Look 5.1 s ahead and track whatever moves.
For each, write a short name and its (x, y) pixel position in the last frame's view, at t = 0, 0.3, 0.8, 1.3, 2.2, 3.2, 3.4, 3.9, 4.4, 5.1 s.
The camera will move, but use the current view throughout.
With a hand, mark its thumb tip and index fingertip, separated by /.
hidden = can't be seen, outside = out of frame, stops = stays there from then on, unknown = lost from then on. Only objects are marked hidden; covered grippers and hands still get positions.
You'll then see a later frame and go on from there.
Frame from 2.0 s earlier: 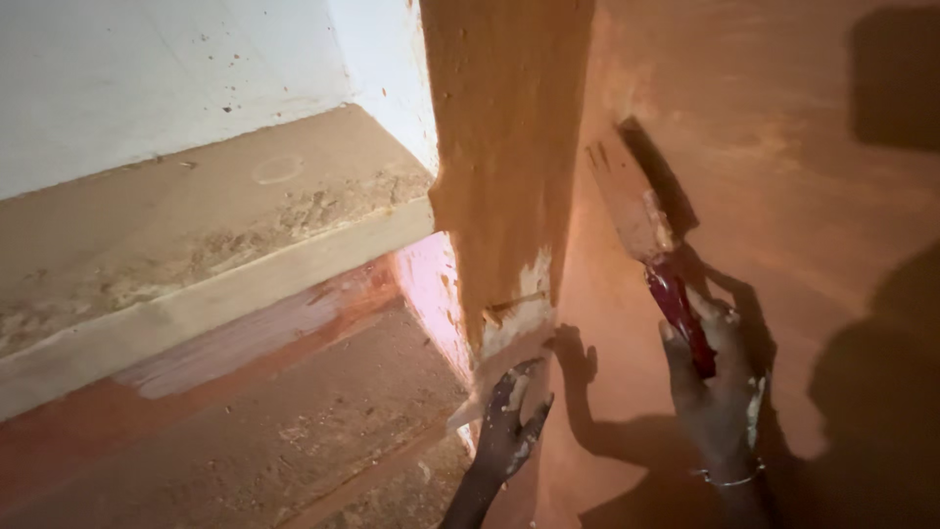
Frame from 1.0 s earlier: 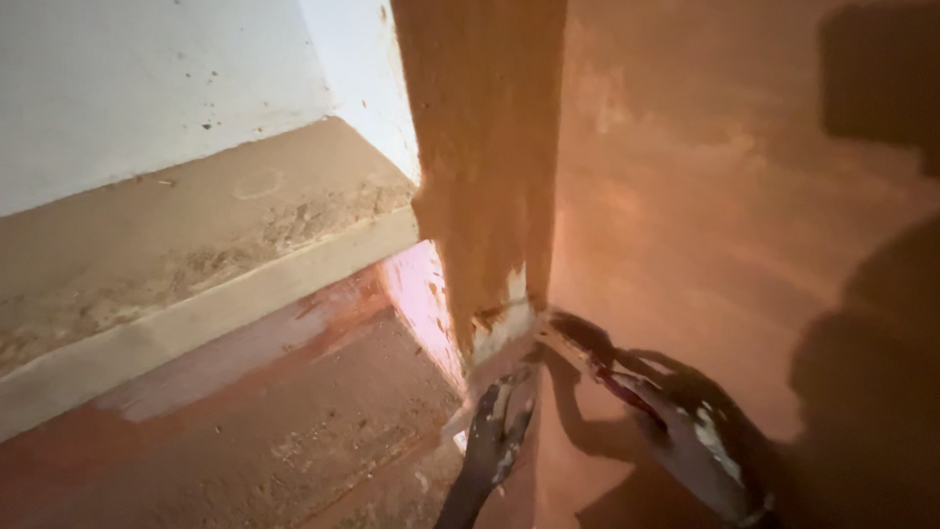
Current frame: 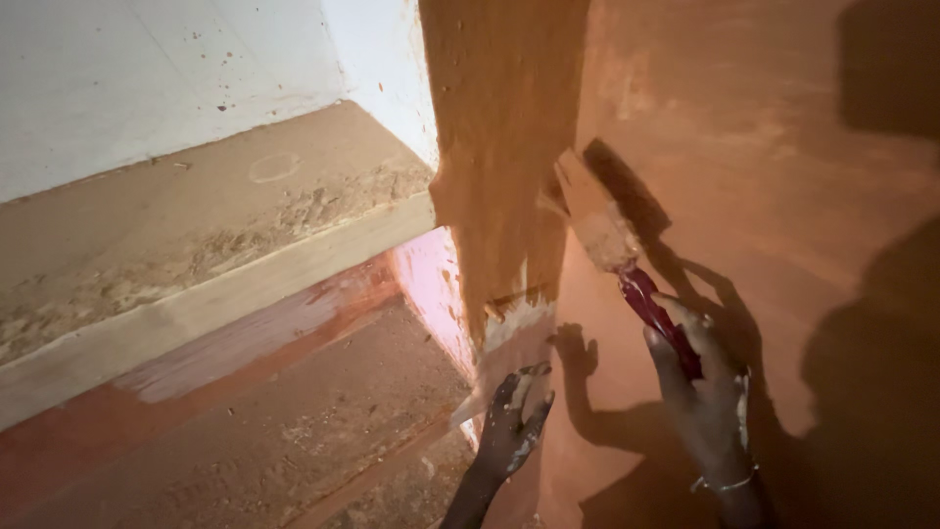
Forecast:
wide paintbrush with dark red handle: (620, 259) (578, 377) (579, 325) (612, 274) (576, 340) (614, 284) (655, 145) (586, 344) (579, 260) (661, 154)
left hand: (543, 404)/(538, 376) (541, 405)/(527, 379) (538, 409)/(539, 384) (544, 407)/(546, 384) (551, 412)/(551, 394) (558, 418)/(557, 398) (554, 408)/(555, 387) (530, 417)/(531, 393) (542, 419)/(539, 399) (533, 389)/(524, 358)
right hand: (655, 337)/(664, 305) (625, 398)/(626, 378) (623, 386)/(614, 348) (642, 354)/(655, 313) (626, 368)/(626, 338) (652, 327)/(646, 304) (714, 228)/(723, 203) (627, 386)/(616, 362) (622, 337)/(621, 314) (694, 243)/(705, 217)

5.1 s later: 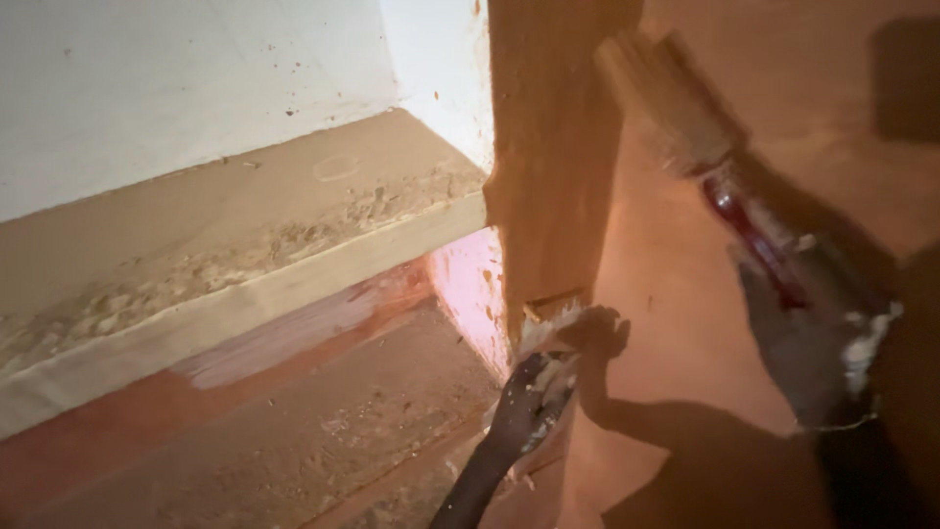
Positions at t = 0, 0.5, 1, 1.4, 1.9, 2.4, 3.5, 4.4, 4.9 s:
wide paintbrush with dark red handle: (705, 162) (666, 230) (657, 288) (685, 193) (638, 325) (596, 318) (655, 258) (593, 342) (609, 232)
left hand: (562, 395)/(554, 364) (566, 393)/(572, 374) (579, 402)/(580, 385) (571, 411)/(582, 392) (578, 432)/(581, 422) (578, 431)/(579, 419) (551, 396)/(560, 373) (548, 403)/(551, 384) (550, 386)/(551, 369)
right hand: (737, 248)/(749, 223) (716, 268)/(720, 242) (784, 329)/(726, 296) (757, 273)/(752, 231) (688, 350)/(682, 313) (659, 339)/(657, 307) (706, 321)/(718, 287) (648, 371)/(642, 354) (655, 302)/(668, 300)

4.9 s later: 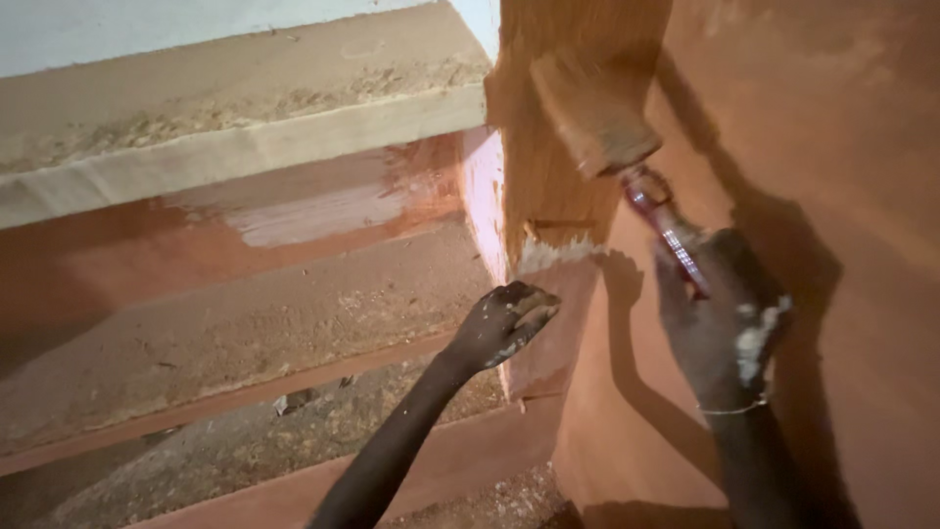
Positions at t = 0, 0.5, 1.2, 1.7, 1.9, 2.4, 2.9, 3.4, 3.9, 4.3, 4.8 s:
wide paintbrush with dark red handle: (626, 162) (621, 184) (614, 239) (605, 211) (605, 266) (652, 175) (699, 161) (632, 274) (745, 75) (624, 221) (614, 182)
left hand: (547, 317)/(554, 302) (568, 314)/(579, 298) (568, 338)/(593, 332) (579, 337)/(589, 319) (579, 344)/(600, 334) (588, 327)/(602, 315) (586, 329)/(592, 317) (579, 339)/(591, 328) (566, 308)/(582, 290) (542, 314)/(551, 329) (531, 293)/(551, 294)
right hand: (656, 244)/(670, 245) (668, 252)/(673, 228) (732, 285)/(681, 270) (655, 286)/(656, 258) (678, 350)/(665, 320) (684, 248)/(699, 207) (727, 236)/(744, 225) (652, 321)/(656, 299) (764, 192)/(782, 167) (680, 279)/(680, 256) (663, 256)/(659, 233)

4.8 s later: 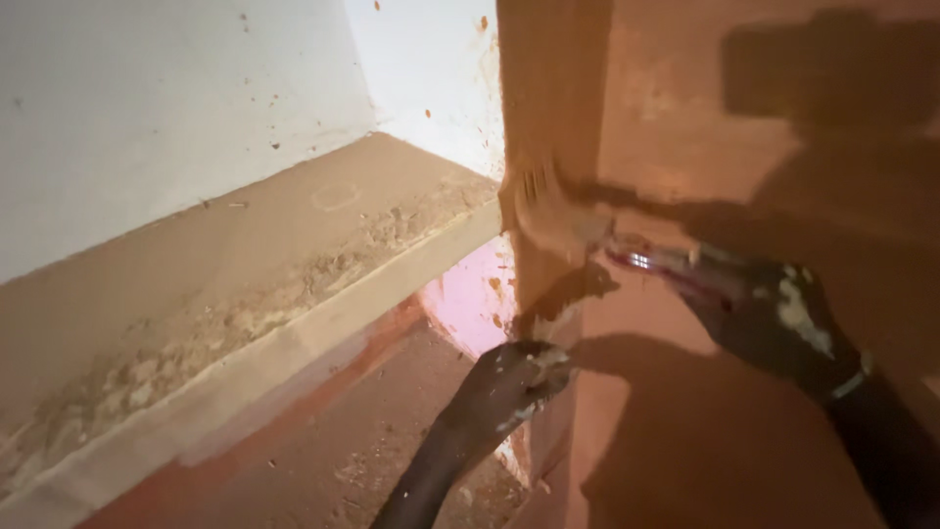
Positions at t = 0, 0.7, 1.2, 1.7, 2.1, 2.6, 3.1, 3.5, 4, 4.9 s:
wide paintbrush with dark red handle: (596, 242) (616, 185) (647, 141) (608, 265) (629, 217) (623, 243) (654, 255) (692, 274) (601, 434) outside
left hand: (553, 367)/(566, 360) (559, 325)/(553, 299) (536, 322)/(519, 326) (518, 325)/(501, 325) (521, 326)/(506, 324) (506, 321)/(496, 302) (495, 326)/(481, 292) (480, 345)/(461, 307) outside/(571, 503) outside
right hand: (671, 288)/(653, 271) (675, 227)/(664, 222) (699, 174)/(693, 165) (659, 285)/(624, 277) (677, 243)/(659, 224) (669, 270)/(660, 253) (720, 291)/(720, 277) (751, 311)/(750, 291) (689, 514)/(670, 491) outside

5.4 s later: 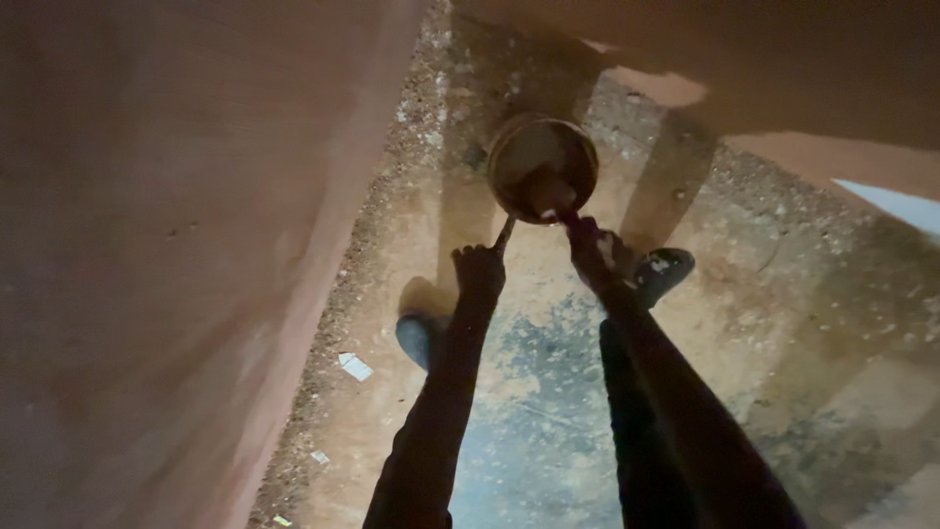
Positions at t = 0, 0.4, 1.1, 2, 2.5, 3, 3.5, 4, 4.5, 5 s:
wide paintbrush with dark red handle: (560, 207) (613, 224) (596, 238) (638, 216) (754, 114) hidden hidden hidden hidden hidden
left hand: (496, 243)/(502, 227) (494, 252)/(505, 219) (490, 261)/(497, 235) (504, 256)/(492, 227) (534, 208)/(432, 110) unknown
right hand: (564, 218)/(575, 227) (649, 266)/(646, 238) (623, 274)/(600, 271) (661, 272)/(661, 253) (802, 160)/(743, 160) unknown

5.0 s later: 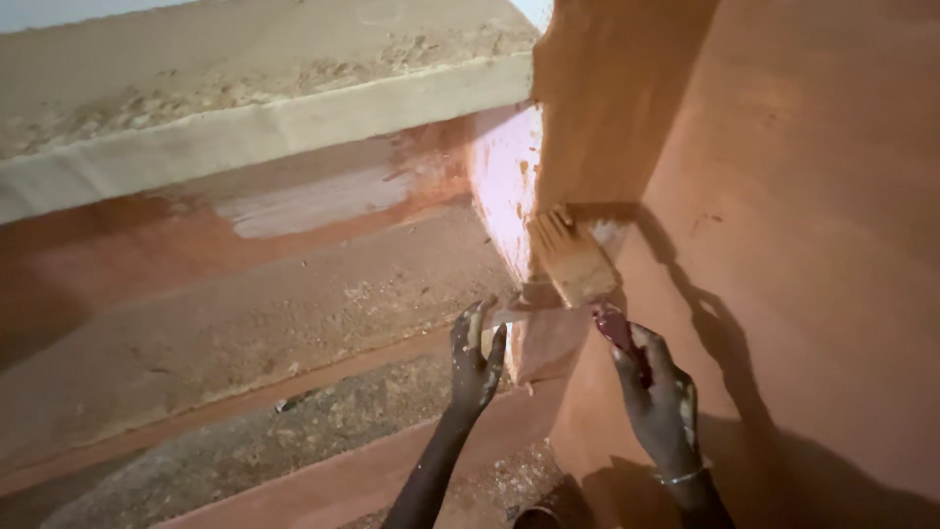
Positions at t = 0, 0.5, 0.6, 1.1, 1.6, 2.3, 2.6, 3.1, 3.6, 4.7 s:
wide paintbrush with dark red handle: (596, 294) (578, 352) (573, 329) (570, 332) (561, 294) (570, 308) (586, 304) (577, 315) (631, 279) (593, 329)
left hand: (501, 330)/(488, 301) (493, 297)/(482, 267) (493, 295)/(482, 266) (485, 300)/(474, 273) (484, 308)/(474, 282) (479, 298)/(472, 273) (485, 296)/(477, 268) (485, 290)/(479, 264) (489, 302)/(484, 277) (505, 315)/(499, 290)
right hand: (622, 354)/(632, 329) (609, 390)/(614, 366) (605, 367)/(613, 342) (595, 368)/(603, 348) (590, 348)/(592, 321) (603, 359)/(611, 328) (627, 353)/(636, 319) (614, 365)/(626, 330) (653, 347)/(664, 318) (633, 368)/(629, 350)

